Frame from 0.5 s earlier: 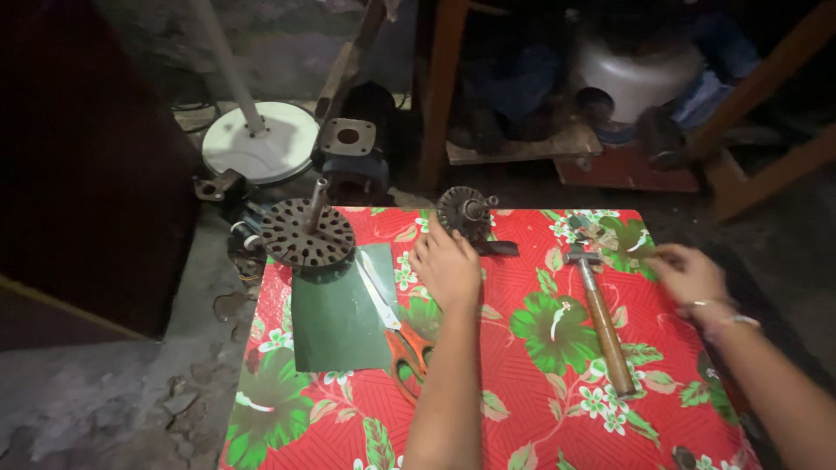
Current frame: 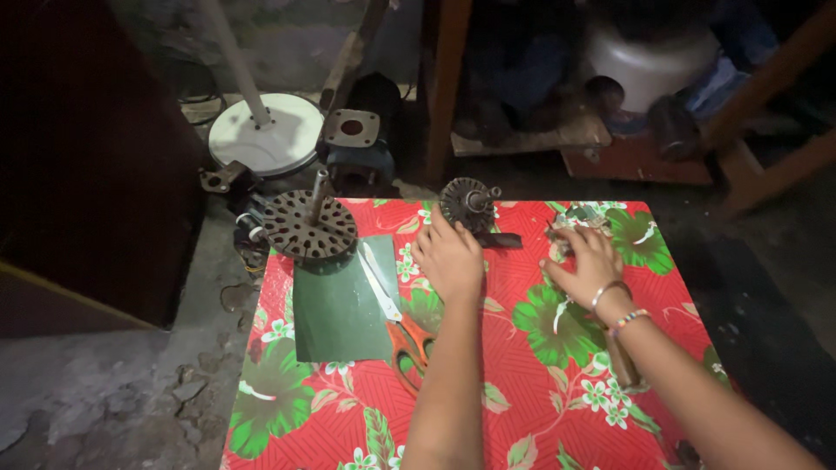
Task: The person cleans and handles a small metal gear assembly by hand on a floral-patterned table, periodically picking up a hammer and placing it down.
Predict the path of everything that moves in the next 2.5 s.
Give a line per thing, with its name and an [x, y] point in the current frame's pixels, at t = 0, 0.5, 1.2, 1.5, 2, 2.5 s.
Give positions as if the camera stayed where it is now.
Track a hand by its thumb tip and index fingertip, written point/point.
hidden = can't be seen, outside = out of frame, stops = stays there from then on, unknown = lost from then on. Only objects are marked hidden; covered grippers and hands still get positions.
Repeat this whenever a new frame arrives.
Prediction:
dark flat strip: [500, 240] [498, 240] [505, 231] [502, 218] [499, 225] [501, 234]
right hand: [544, 268]/[558, 231] [506, 253]/[513, 228] [516, 237]/[519, 227] [503, 226]/[508, 212] [491, 228]/[498, 213] [486, 234]/[492, 222]

